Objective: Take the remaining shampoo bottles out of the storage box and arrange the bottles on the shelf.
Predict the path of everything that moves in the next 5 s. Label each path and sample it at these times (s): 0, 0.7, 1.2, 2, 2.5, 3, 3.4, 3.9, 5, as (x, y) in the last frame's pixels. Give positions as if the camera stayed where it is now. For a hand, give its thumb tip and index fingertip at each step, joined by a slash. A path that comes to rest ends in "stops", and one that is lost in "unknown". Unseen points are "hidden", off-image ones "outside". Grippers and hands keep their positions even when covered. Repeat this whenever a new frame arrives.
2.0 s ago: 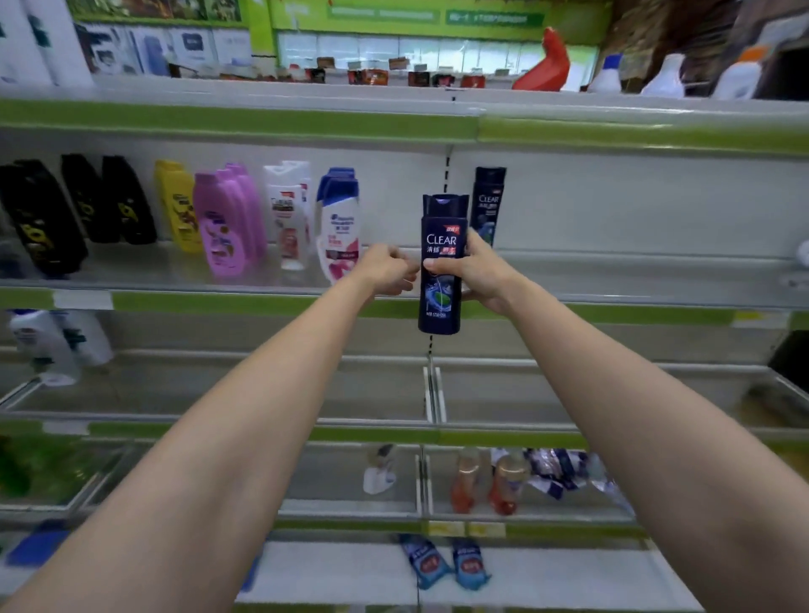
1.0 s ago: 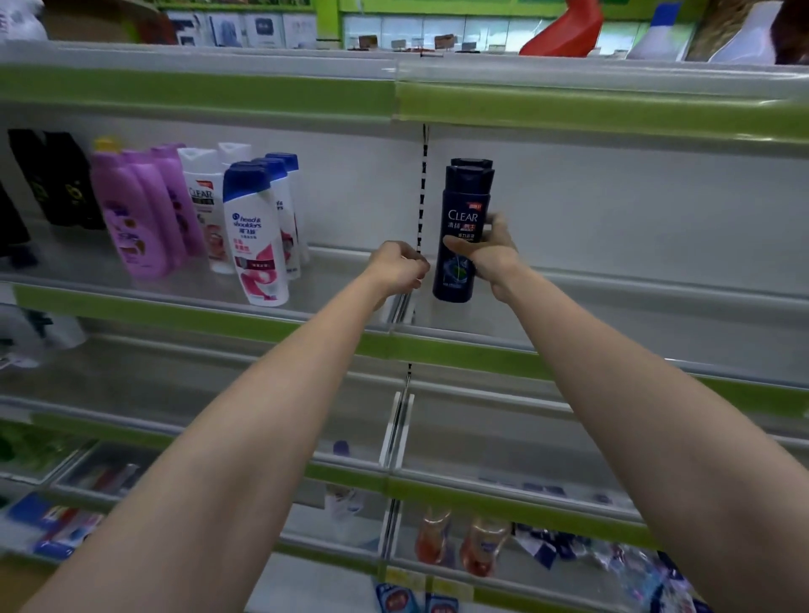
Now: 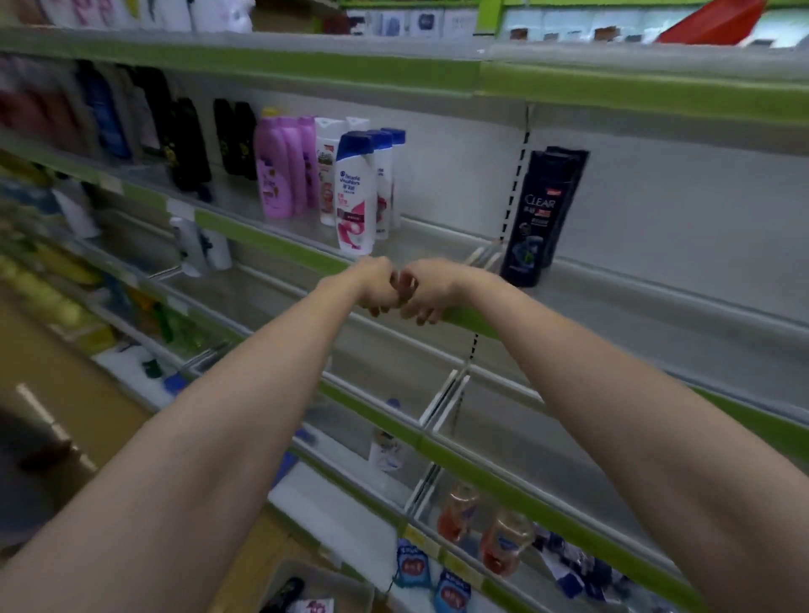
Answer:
white and pink Head & Shoulders bottle: hidden outside outside outside outside (303, 592) (261, 521) (183, 413) (340, 217)
white and pink Head & Shoulders bottle: hidden outside outside outside outside outside (209, 572) (84, 451) (279, 225)
left hand: (397, 302)/(397, 307) (305, 474)/(296, 471) (281, 602)/(266, 592) outside outside (284, 592)/(264, 609) (228, 536)/(221, 545) (139, 414)/(131, 417) (309, 218)/(306, 219)
right hand: (401, 313)/(399, 304) (324, 478)/(316, 441) (313, 588)/(311, 556) outside outside (294, 610)/(292, 593) (251, 538)/(252, 517) (168, 428)/(179, 408) (328, 219)/(354, 202)

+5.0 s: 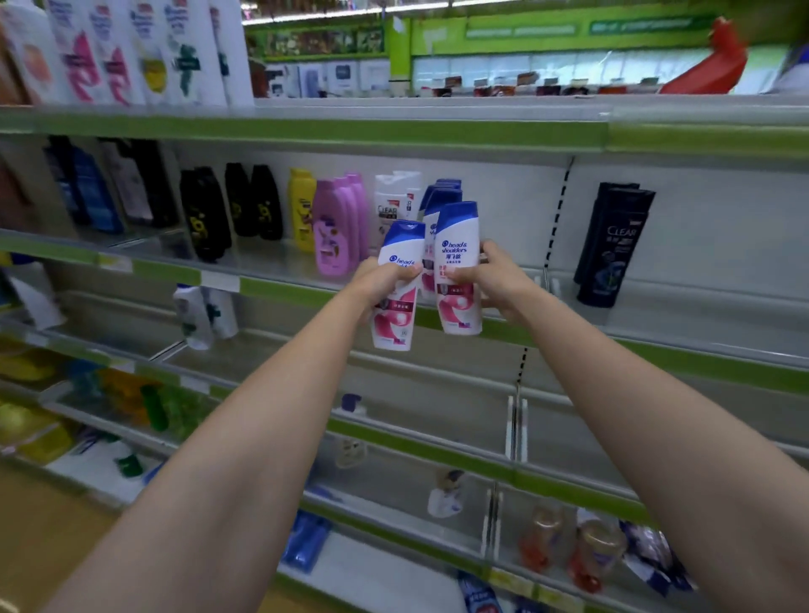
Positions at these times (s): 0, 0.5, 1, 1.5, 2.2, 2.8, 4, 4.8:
white and pink Head & Shoulders bottle: (458, 268) (503, 248) (487, 239) (493, 236) stops
white and pink Head & Shoulders bottle: (397, 284) (447, 267) (442, 268) (464, 274) (539, 243) (512, 227) hidden hidden
left hand: (421, 273)/(415, 274) (473, 256)/(468, 257) (466, 260)/(459, 257) (489, 263)/(484, 259) (507, 280)/(510, 278) (496, 279)/(498, 278) (406, 546)/(405, 537) outside
right hand: (447, 272)/(459, 252) (492, 252)/(508, 239) (476, 249)/(486, 234) (494, 279)/(499, 261) (517, 272)/(529, 258) (494, 269)/(503, 254) (428, 556)/(436, 520) outside

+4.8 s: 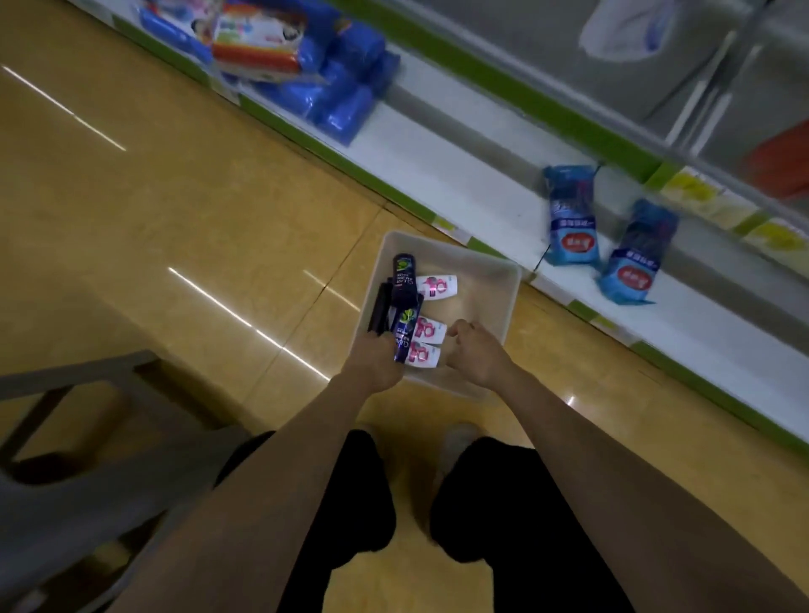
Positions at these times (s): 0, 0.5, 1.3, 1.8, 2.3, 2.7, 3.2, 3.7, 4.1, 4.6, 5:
white and pink Head & Shoulders bottle: (426, 331) (421, 328) (449, 364) (438, 340) (435, 325) (448, 350) (497, 262) hidden hidden hidden hidden
white and pink Head & Shoulders bottle: (420, 355) (424, 349) (399, 364) (403, 342) (426, 347) (407, 344) (385, 281) hidden hidden hidden hidden
left hand: (397, 362)/(392, 355) (422, 347)/(412, 354) (426, 357)/(436, 359) (406, 345)/(399, 336) (421, 357)/(415, 328) (424, 348)/(393, 348) (407, 368)/(435, 315) unknown
right hand: (447, 357)/(452, 329) (425, 327)/(426, 317) (447, 355)/(446, 370) (431, 344)/(442, 343) (426, 338)/(438, 326) (440, 362)/(452, 345) (443, 289)/(465, 251) unknown

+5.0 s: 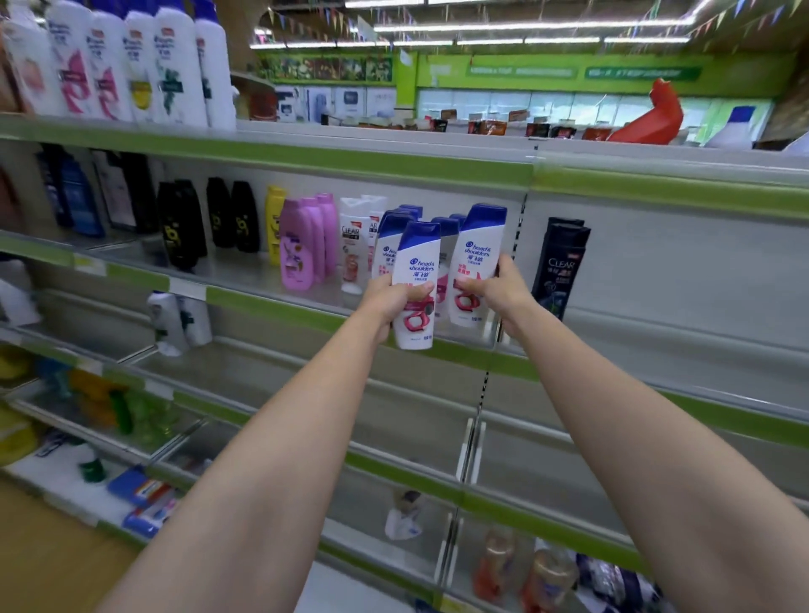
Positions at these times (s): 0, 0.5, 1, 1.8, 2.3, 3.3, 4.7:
white and pink Head & Shoulders bottle: (415, 286) (425, 293) (455, 286) (510, 286) (497, 267) stops
left hand: (432, 293)/(426, 284) (440, 305)/(425, 290) (468, 295)/(454, 276) (464, 293)/(463, 289) (448, 302)/(454, 294) (398, 417)/(405, 418) outside
right hand: (458, 283)/(474, 261) (450, 290)/(469, 278) (472, 316)/(474, 298) (497, 303)/(507, 298) (485, 300)/(489, 287) (441, 426)/(454, 398) outside

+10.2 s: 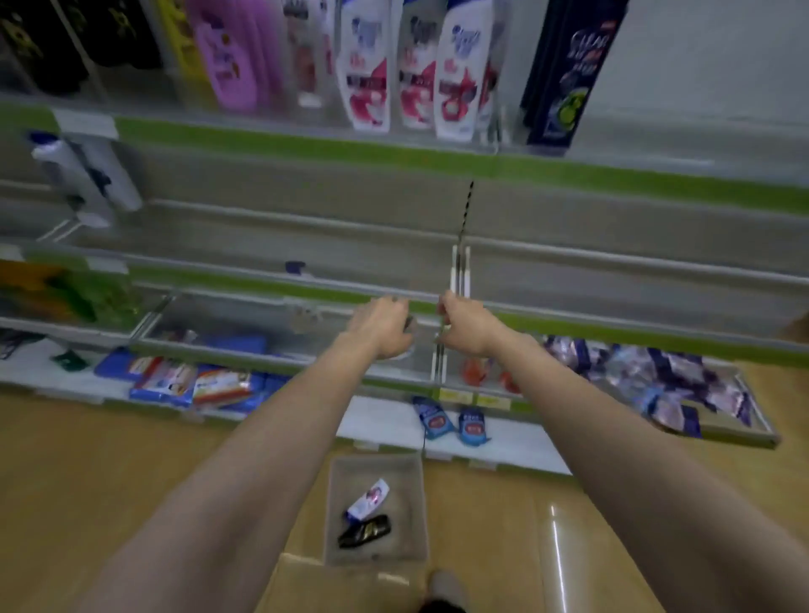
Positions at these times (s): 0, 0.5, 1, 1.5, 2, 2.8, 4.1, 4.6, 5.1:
white and pink Head & Shoulders bottle: (368, 501) (368, 501) (368, 501) (366, 505) (380, 503) (373, 350) (442, 58) (461, 36) (469, 42)
black shampoo bottle with gold print: (364, 532) (364, 532) (364, 532) (368, 535) (365, 522) (331, 362) (346, 105) (344, 78) (350, 88)
left hand: (414, 330)/(402, 311) (360, 477)/(352, 464) (355, 536)/(353, 528) (353, 544)/(347, 523) (366, 520)/(355, 512) (334, 325)/(334, 330) (382, 75)/(352, 57) (373, 52)/(354, 35) (375, 61)/(363, 57)
right hand: (434, 338)/(440, 310) (387, 482)/(392, 452) (380, 518)/(383, 505) (373, 518)/(360, 495) (373, 513)/(381, 501) (358, 366)/(362, 351) (415, 60)/(455, 47) (396, 54)/(435, 30) (412, 64)/(444, 47)

